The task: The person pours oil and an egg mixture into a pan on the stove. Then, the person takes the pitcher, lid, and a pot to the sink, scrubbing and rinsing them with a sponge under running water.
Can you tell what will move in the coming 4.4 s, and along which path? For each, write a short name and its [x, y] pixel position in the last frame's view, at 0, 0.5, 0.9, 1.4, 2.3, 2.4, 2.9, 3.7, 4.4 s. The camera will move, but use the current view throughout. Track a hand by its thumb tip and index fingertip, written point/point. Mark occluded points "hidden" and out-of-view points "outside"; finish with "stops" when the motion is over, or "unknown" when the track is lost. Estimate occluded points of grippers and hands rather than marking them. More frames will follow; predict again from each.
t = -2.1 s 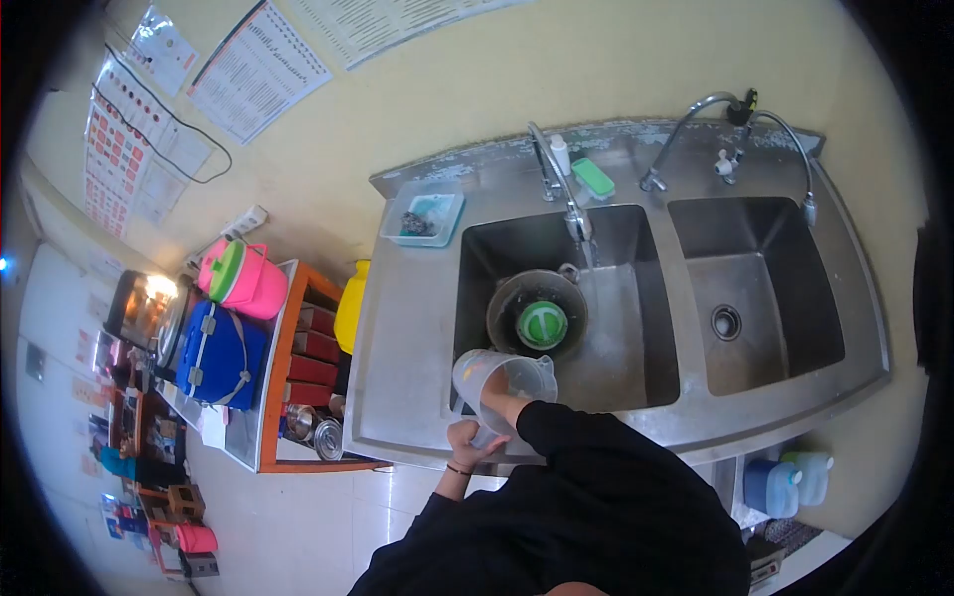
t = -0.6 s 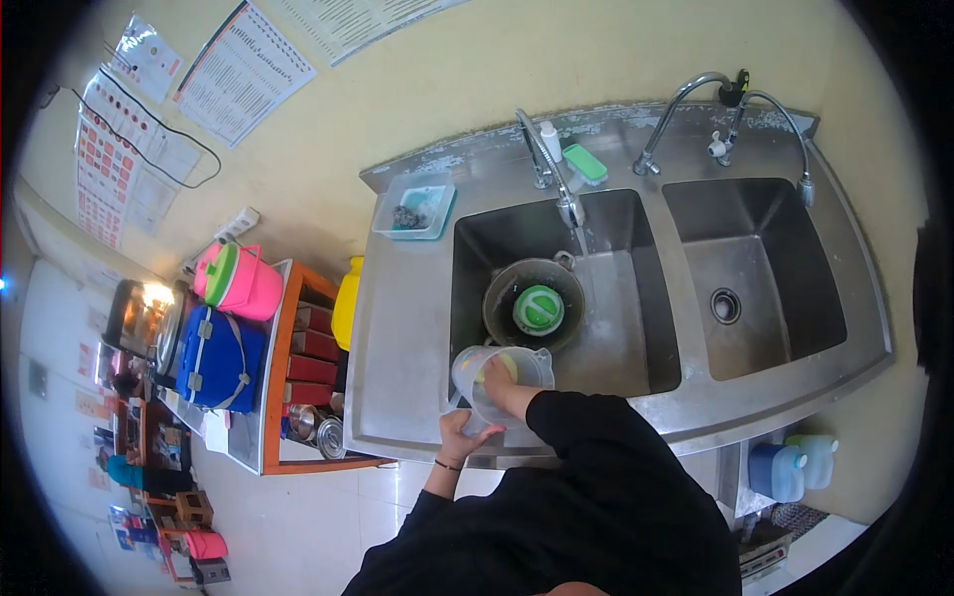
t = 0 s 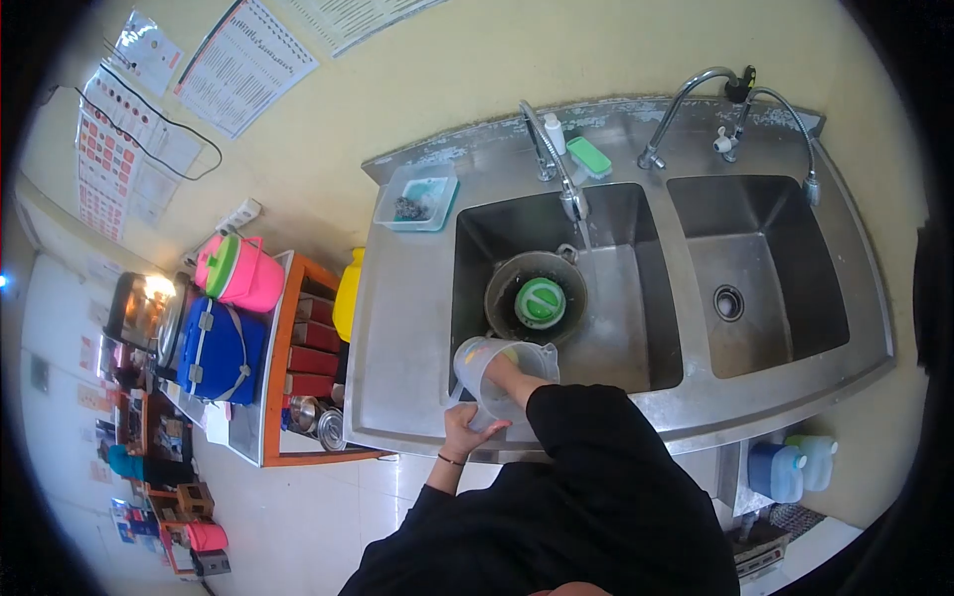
clear plastic pitcher: [502, 377] [503, 375] [504, 373] [502, 371] [489, 367] [487, 364] [472, 382] [485, 374] [480, 381]
yellow sponge: [507, 358] [473, 360] [516, 355] [487, 358] [503, 351] [478, 364] [484, 363] hidden hidden
left hand: [507, 424]/[471, 423] [505, 420]/[475, 417] [507, 418]/[472, 419] [506, 418]/[473, 421] [506, 409]/[485, 399] [499, 403]/[483, 388] [505, 405]/[483, 396] [515, 402]/[504, 395] [516, 411]/[504, 401]
right hand: [481, 370]/[479, 364] [481, 352]/[475, 350] [499, 383]/[495, 381] [481, 358]/[472, 353] [507, 331]/[495, 333] [489, 376]/[484, 373] [484, 354]/[482, 344] [442, 396]/[439, 381] [446, 394]/[441, 379]

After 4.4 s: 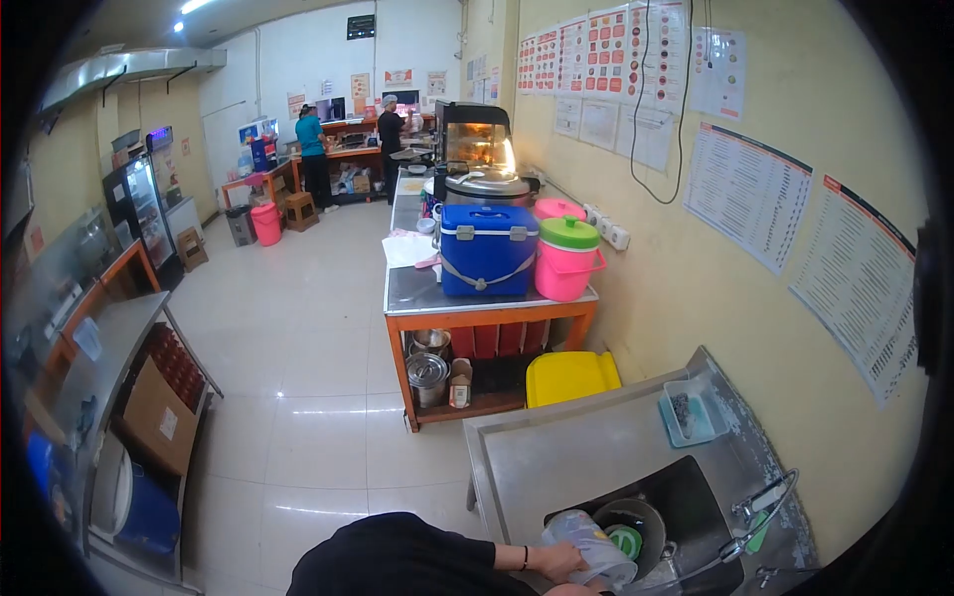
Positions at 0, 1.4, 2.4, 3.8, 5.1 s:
clear plastic pitcher: [587, 548] [592, 555] [586, 560] [593, 561] [657, 562]
left hand: [570, 584]/[574, 571] [548, 579]/[542, 554] [542, 578]/[540, 558] [553, 576]/[555, 556] [670, 565]/[654, 560]
right hand: [552, 516]/[561, 505] [551, 551]/[560, 539] [570, 509]/[582, 506] [555, 539]/[561, 529] [720, 556]/[711, 548]

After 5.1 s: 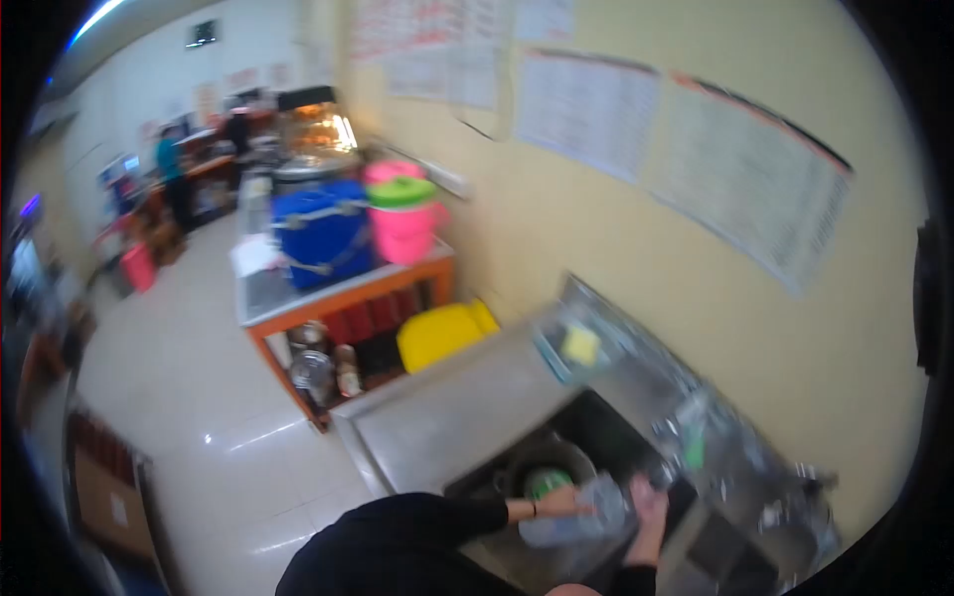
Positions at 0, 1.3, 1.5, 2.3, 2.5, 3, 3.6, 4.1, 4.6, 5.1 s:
clear plastic pitcher: [581, 510] [619, 498] [610, 501] [630, 505] [622, 498] [599, 509] [622, 517] [617, 499] [613, 509] [616, 497]
left hand: [595, 510]/[578, 507] [554, 481]/[546, 484] [564, 481]/[557, 481] [618, 514]/[618, 487] [601, 517]/[602, 485] [580, 511]/[588, 495] [596, 520]/[603, 509] [591, 502]/[598, 477] [558, 450]/[559, 451] [546, 469]/[549, 472]
right hand: [658, 481]/[645, 475] [624, 504]/[627, 505] [640, 506]/[638, 511] [619, 545]/[616, 537] [632, 520]/[629, 510] [661, 454]/[651, 453] [624, 496]/[621, 498] [593, 520]/[593, 518] [610, 513]/[618, 512] [620, 498]/[627, 497]

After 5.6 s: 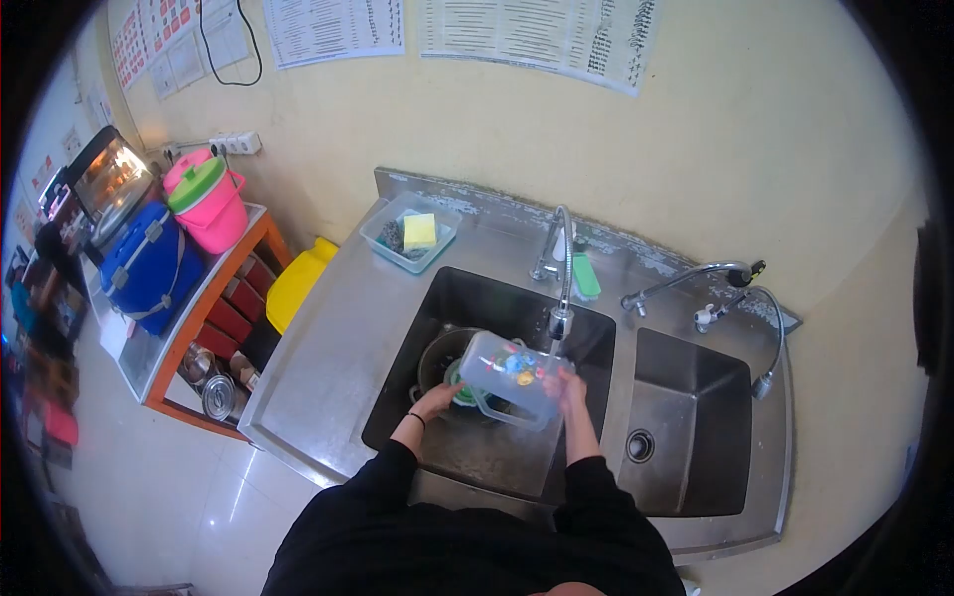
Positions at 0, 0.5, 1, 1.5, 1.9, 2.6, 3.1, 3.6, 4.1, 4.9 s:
clear plastic pitcher: [511, 374] [541, 383] [546, 380] [525, 365] [505, 376] [401, 366] [276, 368] stops
green pitcher lid: [462, 386] [462, 386] [462, 386] [462, 386] [462, 386] [462, 386] [462, 386] [475, 371] [554, 376] [545, 359]
left hand: [466, 381]/[459, 388] [536, 366]/[530, 359] [537, 360]/[529, 344] [486, 367]/[495, 367] [456, 373]/[459, 377] [385, 420]/[325, 348] [275, 409]/[233, 365] [335, 432]/[328, 422] [467, 379]/[467, 373] [533, 384]/[527, 350]
right hand: [559, 365]/[553, 368] [568, 407]/[553, 413] [576, 402]/[568, 391] [513, 361]/[516, 363] [542, 374]/[536, 376] [443, 384]/[431, 376] [411, 373]/[410, 370] [478, 387]/[482, 383] [549, 398]/[551, 398] [564, 355]/[551, 349]

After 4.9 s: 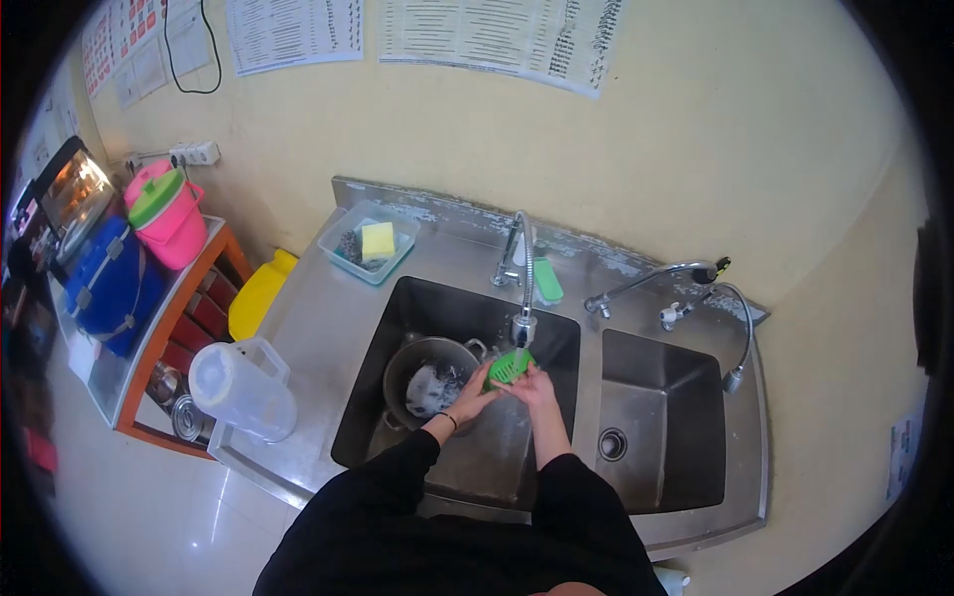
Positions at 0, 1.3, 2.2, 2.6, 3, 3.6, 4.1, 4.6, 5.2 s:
green pitcher lid: [510, 367] [505, 355] [390, 389] [286, 375] [212, 368] stops
dark two-handled pot: [432, 384] [432, 384] [436, 385] [433, 383] [439, 396] [515, 393] [507, 408] [478, 383] [502, 405]
left hand: [500, 392]/[491, 358] [476, 361]/[466, 357] [381, 397]/[371, 357] [252, 378]/[243, 375] [184, 374]/[180, 384] [500, 420]/[501, 400] [487, 361]/[487, 368] [462, 407]/[452, 369] [453, 428]/[458, 421]
right hand: [529, 361]/[515, 355] [517, 368]/[511, 365] [457, 435]/[453, 420] [447, 427]/[448, 421] [463, 403]/[465, 397] [547, 390]/[542, 402] [543, 414]/[542, 432] [482, 357]/[477, 365] [479, 364]/[505, 353]

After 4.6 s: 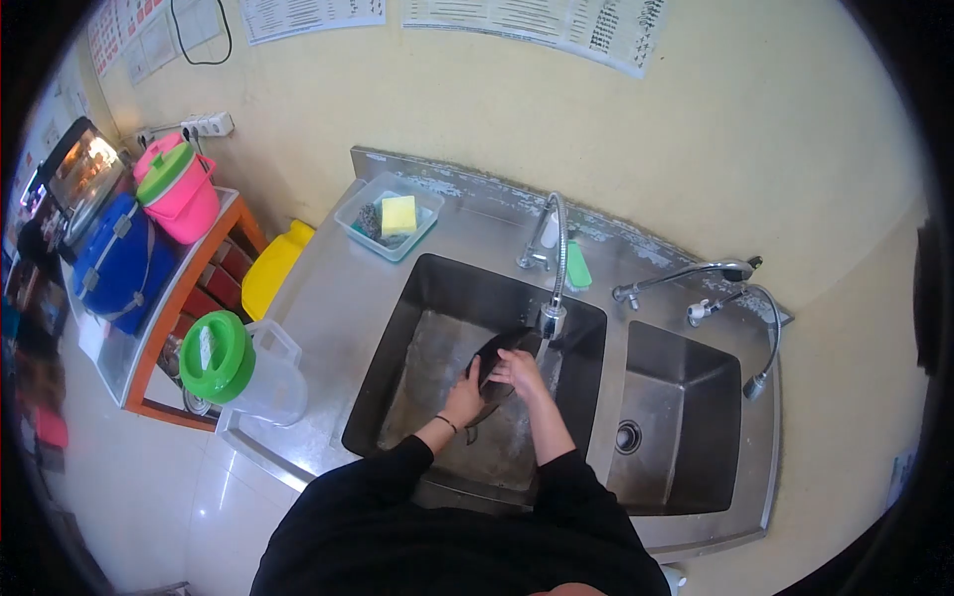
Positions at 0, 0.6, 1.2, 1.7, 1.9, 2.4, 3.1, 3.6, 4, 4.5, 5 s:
dark two-handled pot: [499, 374] [521, 399] [516, 404] [513, 404] [508, 398] [511, 389] [504, 393] [495, 390] [510, 396] [490, 369] [471, 385]
left hand: [481, 396]/[472, 355] [469, 418]/[475, 410] [458, 424]/[466, 411] [457, 425]/[463, 411] [452, 423]/[457, 407] [456, 417]/[463, 408] [453, 421]/[457, 401] [445, 418]/[450, 406] [455, 430]/[462, 422] [449, 415]/[446, 389] [416, 400]/[427, 403]
right hand: [505, 345]/[499, 352] [501, 351]/[528, 341] [482, 385]/[487, 362] [484, 386]/[482, 362] [465, 424]/[464, 411] [463, 407]/[465, 381] [520, 384]/[531, 360] [488, 400]/[496, 374] [478, 355]/[496, 329] [457, 418]/[457, 396] [527, 425]/[527, 408]

